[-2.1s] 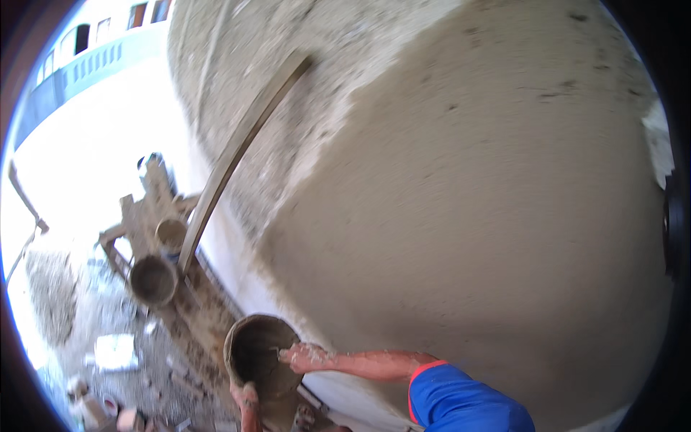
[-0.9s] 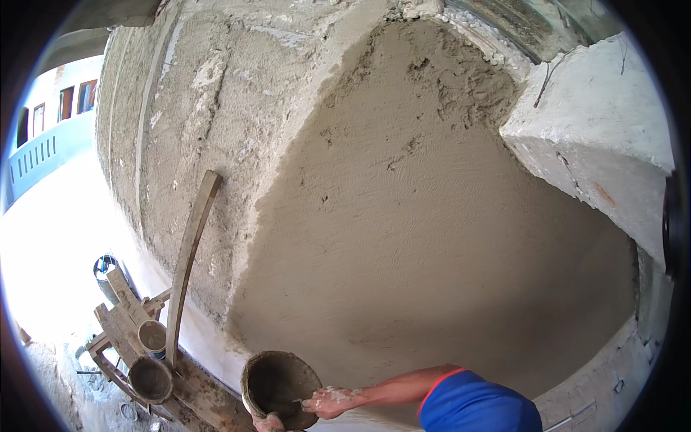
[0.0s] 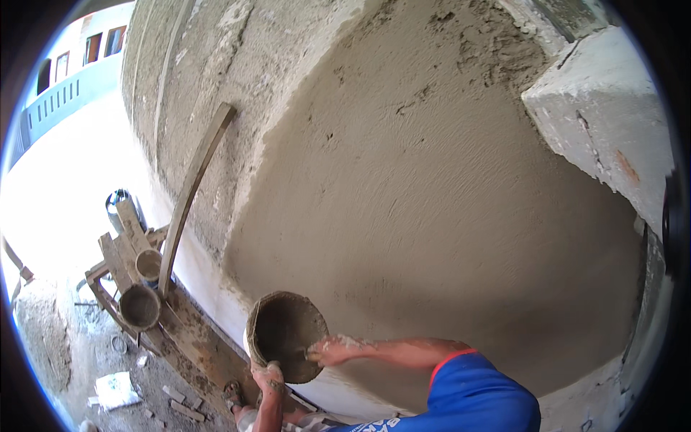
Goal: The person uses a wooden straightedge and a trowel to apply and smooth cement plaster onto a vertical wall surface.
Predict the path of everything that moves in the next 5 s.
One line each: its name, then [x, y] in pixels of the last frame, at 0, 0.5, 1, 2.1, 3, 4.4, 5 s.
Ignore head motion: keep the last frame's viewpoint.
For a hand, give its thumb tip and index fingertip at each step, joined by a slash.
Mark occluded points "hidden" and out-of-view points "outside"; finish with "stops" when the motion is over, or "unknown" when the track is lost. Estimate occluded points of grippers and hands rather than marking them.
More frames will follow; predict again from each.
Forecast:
mortar-coated white bucket with wire handle: [287, 337] [283, 338] [276, 332] [263, 309] [256, 300] [250, 336] [288, 335]
steel trowel with wooden handle: [302, 352] [293, 346] [292, 333] [287, 311] [278, 329] [494, 143] [318, 327]
left hand: [270, 365]/[257, 347] [274, 367]/[258, 349] [261, 356]/[248, 338] [233, 329]/[230, 307] [228, 331]/[225, 300] [231, 368]/[218, 346] [268, 360]/[247, 329]
right hand: [319, 360]/[311, 356] [324, 361]/[317, 352] [310, 349]/[312, 346] [294, 337]/[291, 326] [299, 343]/[307, 327] [513, 175]/[514, 152] [349, 328]/[335, 323]

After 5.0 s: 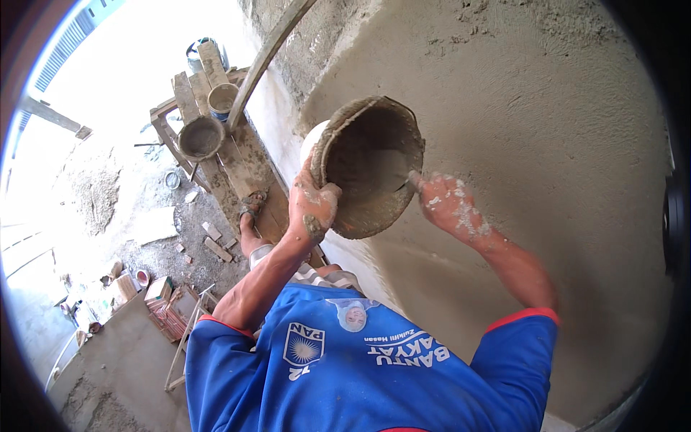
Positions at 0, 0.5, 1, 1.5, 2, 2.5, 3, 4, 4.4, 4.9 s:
mortar-coated white bucket with wire handle: [365, 167] [344, 156] [331, 138] [277, 152] [323, 132] [319, 117] [309, 104] [310, 112] [314, 105] [301, 92]
steel trowel with wooden handle: [397, 175] [378, 189] [391, 143] [594, 48] [384, 124] [357, 161] [372, 117] [369, 96] [344, 149] [381, 82]
left hand: [332, 187]/[323, 149] [308, 181]/[299, 145] [290, 174]/[285, 139] [246, 190]/[236, 163] [286, 158]/[278, 125] [278, 147]/[275, 112] [262, 141]/[259, 110] [273, 139]/[267, 104] [275, 133]/[272, 98] [254, 130]/[251, 96]
right hand: [428, 190]/[417, 178] [400, 215]/[407, 191] [424, 185]/[431, 152] [587, 73]/[590, 70] [423, 154]/[410, 131] [384, 186]/[389, 161] [407, 152]/[411, 122] [419, 121]/[397, 100] [378, 170]/[375, 144] [429, 126]/[432, 86]

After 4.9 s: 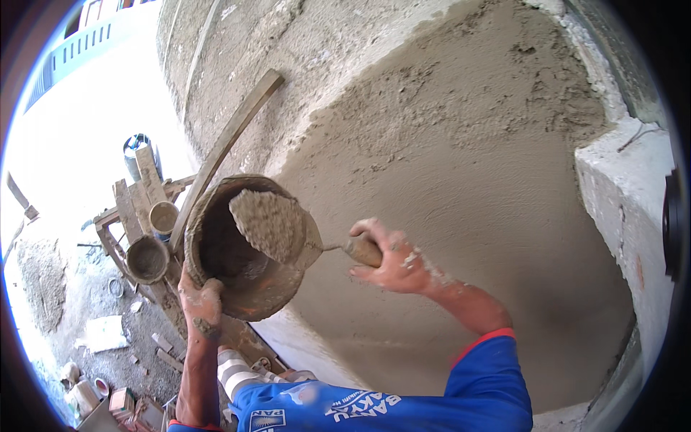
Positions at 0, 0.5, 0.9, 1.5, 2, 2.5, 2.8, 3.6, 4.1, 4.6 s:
mortar-coated white bucket with wire handle: [247, 247] [226, 270] [256, 274] [276, 263] [255, 245] [254, 266] [256, 273] [278, 262] [250, 248] [248, 265]
steel trowel with wooden handle: [313, 242] [512, 111] [347, 259] [301, 285] [326, 235] [511, 100] [461, 166] [308, 275] [377, 205] [563, 94]
left hand: [216, 286]/[206, 252] [202, 307]/[188, 277] [228, 303]/[216, 270] [244, 291]/[231, 252] [221, 286]/[210, 249] [218, 303]/[203, 266] [229, 305]/[216, 268] [243, 290]/[231, 249] [212, 289]/[199, 248] [214, 302]/[202, 262]
right hand: [355, 271]/[353, 237] [509, 142]/[510, 131] [398, 270]/[385, 246] [329, 300]/[326, 280] [367, 265]/[371, 229] [523, 122]/[523, 107] [487, 190]/[487, 158] [339, 293]/[336, 271] [439, 237]/[445, 185] [562, 116]/[563, 106]

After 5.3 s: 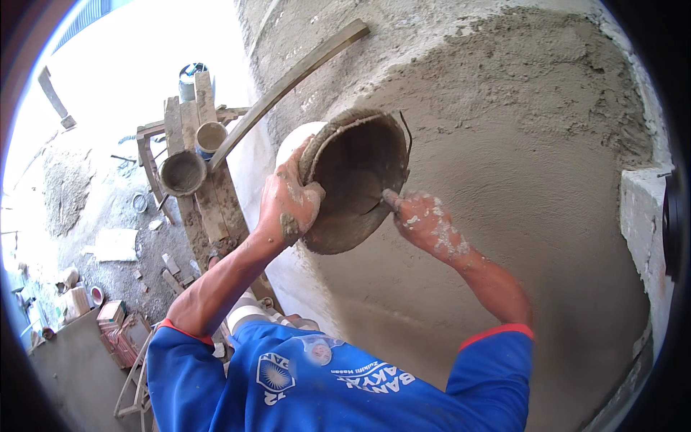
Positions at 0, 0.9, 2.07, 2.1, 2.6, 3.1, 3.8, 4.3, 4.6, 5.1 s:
mortar-coated white bucket with wire handle: [349, 180] [360, 166] [376, 207] [378, 209] [368, 213] [343, 164] [285, 164] [342, 176] [391, 191] [397, 195]
steel trowel with wooden handle: [371, 201] [445, 198] [412, 199] [409, 200] [358, 231] [423, 186] [635, 111] [416, 181] [398, 206] [394, 211]
left hand: [312, 186]/[309, 143] [304, 184]/[299, 146] [336, 210]/[331, 169] [338, 210]/[334, 168] [332, 204]/[336, 159] [282, 172]/[275, 133] [228, 188]/[230, 148] [301, 179]/[292, 141] [361, 179]/[359, 140] [357, 182]/[358, 147]
right hand: [401, 214]/[393, 197] [471, 238]/[484, 204] [443, 225]/[438, 210] [440, 225]/[435, 210] [382, 252]/[383, 228] [460, 222]/[471, 188] [627, 121]/[624, 118] [450, 216]/[447, 195] [426, 221]/[421, 202] [415, 238]/[422, 215]

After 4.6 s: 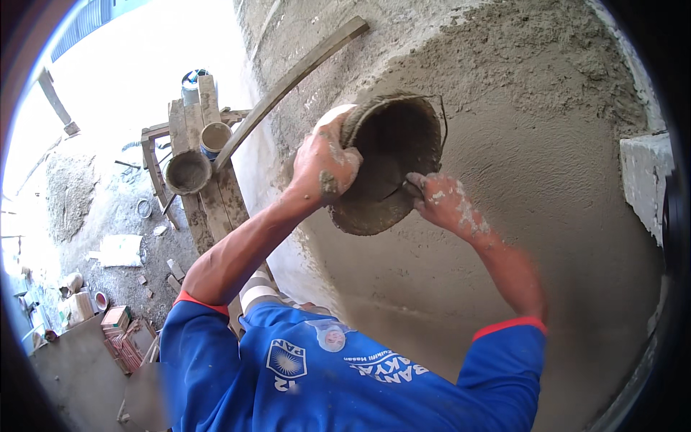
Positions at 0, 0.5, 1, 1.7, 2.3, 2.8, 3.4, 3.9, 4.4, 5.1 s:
mortar-coated white bucket with wire handle: [381, 163] [388, 167] [368, 147] [368, 180] [407, 190] [385, 154] [376, 117] [346, 155] [340, 151] [366, 110]
steel trowel with wooden handle: [393, 185] [389, 191] [505, 182] [529, 204] [401, 210] [384, 177] [489, 138] [615, 150] [516, 187] [594, 127]
left hand: [352, 151]/[351, 119] [349, 155]/[350, 125] [317, 151]/[310, 115] [329, 184]/[326, 155] [380, 176]/[386, 142] [353, 144]/[358, 115] [331, 119]/[339, 95] [302, 161]/[307, 136] [295, 162]/[299, 135] [325, 100]/[337, 89]
right hand: [421, 198]/[415, 180] [411, 216]/[417, 195] [542, 221]/[547, 184] [535, 228]/[539, 208] [431, 221]/[425, 205] [403, 204]/[412, 185] [523, 184]/[532, 156] [601, 173]/[603, 166] [512, 206]/[515, 198] [582, 126]/[584, 136]

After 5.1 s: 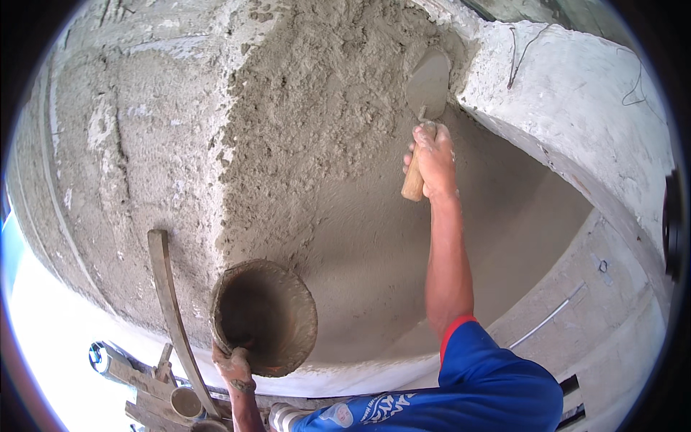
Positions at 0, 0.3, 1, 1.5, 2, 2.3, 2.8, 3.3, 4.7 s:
mortar-coated white bucket with wire handle: [265, 318] [273, 314] [263, 331] [256, 323] [252, 326] [263, 312] [272, 305] [301, 304] [304, 303]
steel trowel with wooden handle: [424, 114] [414, 137] [345, 75] [293, 80] [304, 307] [301, 296] [311, 312] [339, 321] [469, 77]
left hand: [242, 352]/[230, 330] [245, 342]/[237, 320] [237, 357]/[226, 335] [231, 348]/[219, 327] [226, 352]/[220, 333] [236, 337]/[232, 317] [240, 322]/[238, 300] [277, 319]/[268, 295] [252, 313]/[259, 291]
right hand: [416, 130]/[420, 132] [408, 165]/[411, 167] [332, 86]/[334, 91] [278, 103]/[289, 105] [333, 324]/[324, 312] [334, 314]/[324, 303] [340, 316]/[327, 305] [360, 325]/[343, 311] [465, 106]/[461, 98]

